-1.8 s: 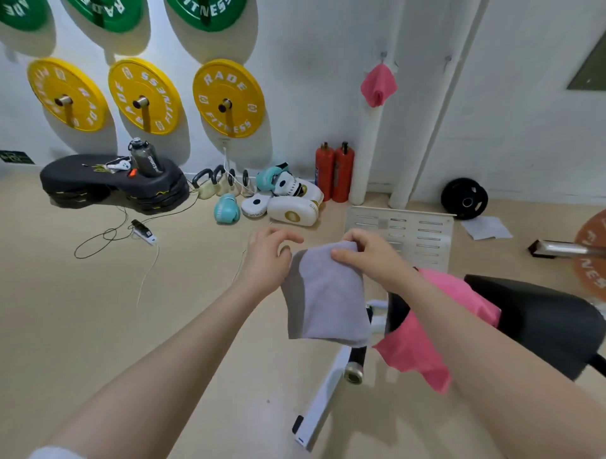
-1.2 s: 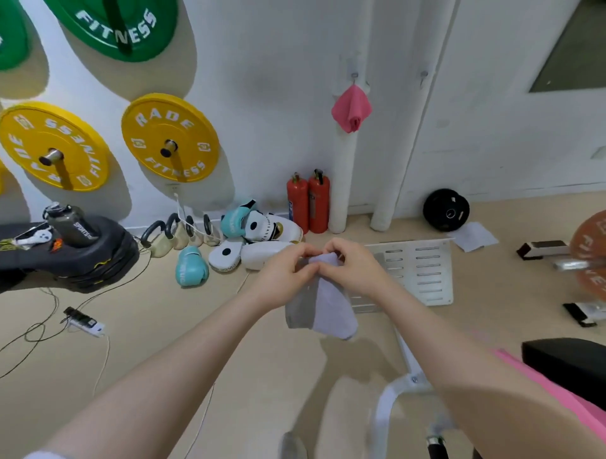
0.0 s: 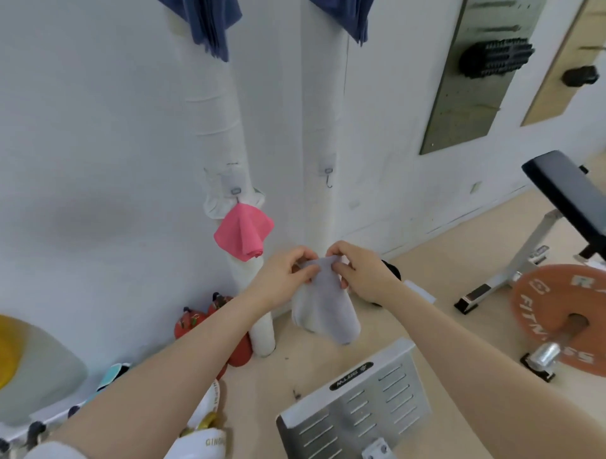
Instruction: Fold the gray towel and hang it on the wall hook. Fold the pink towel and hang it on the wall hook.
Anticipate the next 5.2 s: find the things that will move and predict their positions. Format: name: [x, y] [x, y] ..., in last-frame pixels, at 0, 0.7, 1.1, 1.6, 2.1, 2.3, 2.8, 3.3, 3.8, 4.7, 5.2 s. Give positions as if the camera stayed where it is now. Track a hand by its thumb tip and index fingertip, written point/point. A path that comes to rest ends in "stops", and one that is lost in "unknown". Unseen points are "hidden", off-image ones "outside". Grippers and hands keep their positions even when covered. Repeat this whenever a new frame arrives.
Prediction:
gray towel: [325, 301] [333, 212] [337, 218] [340, 218] [326, 213] stops
left hand: [315, 268]/[319, 265] [324, 185]/[325, 183] [328, 184]/[324, 188] [319, 198]/[319, 195] [326, 214]/[330, 212] [339, 241]/[345, 238] [436, 413]/[445, 412] outside outside unknown
right hand: [339, 262]/[330, 261] [341, 182]/[339, 179] [334, 187]/[333, 185] [346, 192]/[341, 191] [348, 222]/[341, 223] [363, 254]/[351, 255] [479, 436]/[461, 427] outside outside unknown

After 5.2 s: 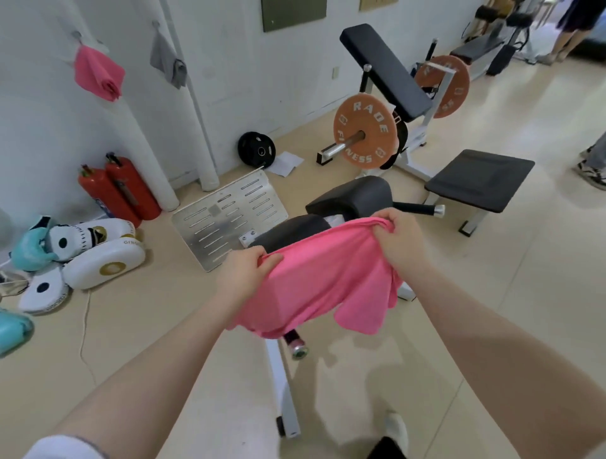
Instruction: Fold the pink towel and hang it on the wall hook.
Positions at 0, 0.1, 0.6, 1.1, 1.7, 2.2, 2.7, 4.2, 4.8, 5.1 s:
pink towel: [320, 277] [351, 268] [401, 242] [339, 202] [349, 207] [373, 186] [349, 197] [317, 210] stops
left hand: [279, 251]/[262, 269] [313, 249]/[289, 261] [334, 230]/[326, 245] [276, 207]/[274, 211] [377, 194]/[369, 186] unknown
right hand: [378, 224]/[367, 219] [409, 225]/[398, 219] [432, 197]/[423, 196] [363, 163]/[355, 165] [389, 177]/[383, 180] [386, 163]/[381, 163] [324, 208]/[309, 207] [306, 214]/[315, 217] [293, 201]/[298, 199] [295, 198]/[307, 197]

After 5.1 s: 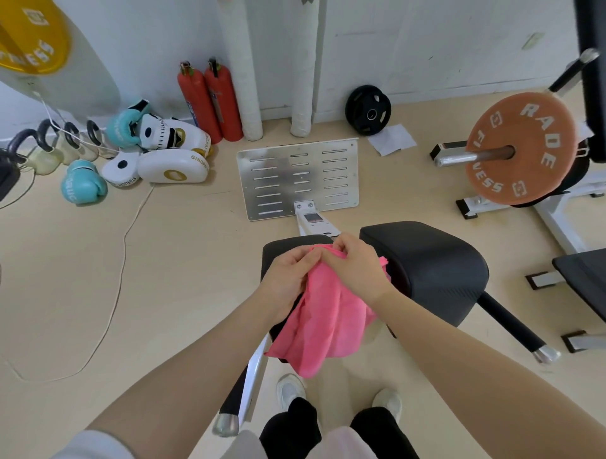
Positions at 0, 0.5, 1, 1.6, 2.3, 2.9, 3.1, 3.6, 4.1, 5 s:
pink towel: [325, 312] [357, 305] [422, 362] [368, 330] [320, 289] [364, 299] [415, 320] [492, 333] [448, 337] [464, 360]
left hand: [319, 253]/[332, 251] [348, 248]/[353, 248] [356, 337]/[376, 341] [292, 308]/[299, 304] [256, 245]/[260, 239] [316, 246]/[319, 240] [377, 263]/[380, 257] [453, 286]/[454, 282] [400, 296]/[411, 291] [448, 297]/[451, 283]
right hand: [320, 247]/[336, 257] [403, 288]/[421, 302] [495, 320]/[489, 322] [425, 276]/[419, 271] [378, 232]/[384, 227] [419, 271]/[414, 266] [453, 285]/[454, 279] [527, 302]/[531, 305] [485, 302]/[482, 313] [450, 286]/[450, 285]

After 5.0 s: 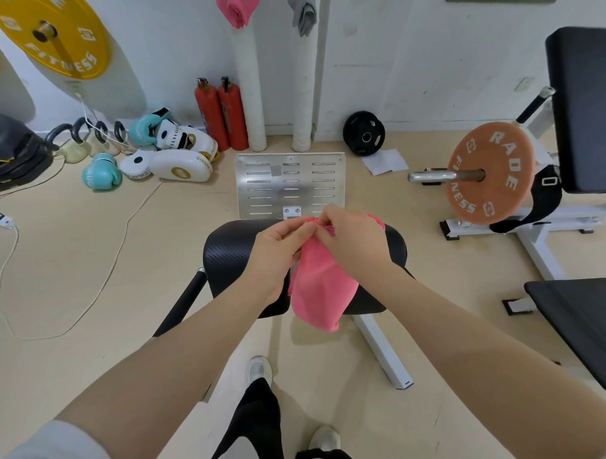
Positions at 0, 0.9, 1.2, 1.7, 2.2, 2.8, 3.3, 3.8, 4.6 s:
pink towel: [322, 279] [311, 273] [293, 258] [266, 166] [258, 256] [263, 255] [262, 240] [261, 233] [258, 235]
left hand: [310, 226]/[318, 218] [258, 231]/[271, 226] [241, 201]/[251, 195] [226, 158]/[235, 148] [230, 291]/[242, 297] [232, 217]/[222, 233] [255, 202]/[251, 206] [255, 193]/[262, 192] [249, 186]/[257, 180]
right hand: [313, 218]/[321, 223] [335, 242]/[349, 240] [314, 199]/[314, 184] [293, 167]/[293, 156] [279, 294]/[278, 290] [288, 215]/[289, 213] [278, 211]/[281, 195] [275, 200]/[279, 199] [261, 185]/[259, 185]

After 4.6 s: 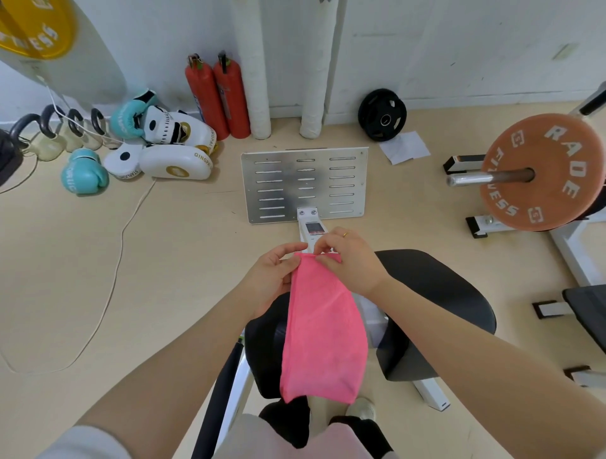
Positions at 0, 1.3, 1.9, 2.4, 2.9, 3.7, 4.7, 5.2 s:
pink towel: [322, 331] [324, 329] [316, 310] [314, 312] [319, 321] [364, 375] outside outside
left hand: [301, 256]/[311, 247] [309, 257]/[318, 245] [274, 246]/[281, 235] [277, 239]/[283, 228] [292, 287]/[272, 277] [329, 356]/[338, 332] outside outside
right hand: [317, 255]/[314, 254] [312, 250]/[310, 245] [330, 245]/[338, 245] [324, 258]/[321, 270] [330, 284]/[329, 282] [395, 350]/[379, 319] [434, 419]/[402, 421] [182, 440]/[152, 428]

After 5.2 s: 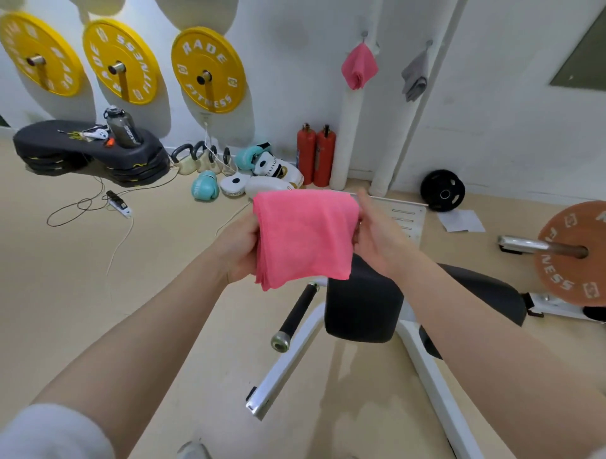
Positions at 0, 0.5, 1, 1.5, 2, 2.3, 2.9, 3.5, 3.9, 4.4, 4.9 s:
pink towel: [304, 236] [135, 205] [173, 164] [227, 86] [267, 64] [288, 60] outside outside outside outside outside
left hand: [275, 209]/[293, 214] [102, 169]/[128, 163] [142, 139]/[155, 144] [211, 88]/[205, 78] [261, 48]/[264, 52] [297, 43]/[302, 44] outside outside outside outside outside
right hand: [353, 195]/[329, 206] [160, 183]/[163, 176] [196, 135]/[190, 132] [248, 70]/[244, 67] [282, 58]/[276, 44] [299, 53]/[291, 41] outside outside outside outside outside

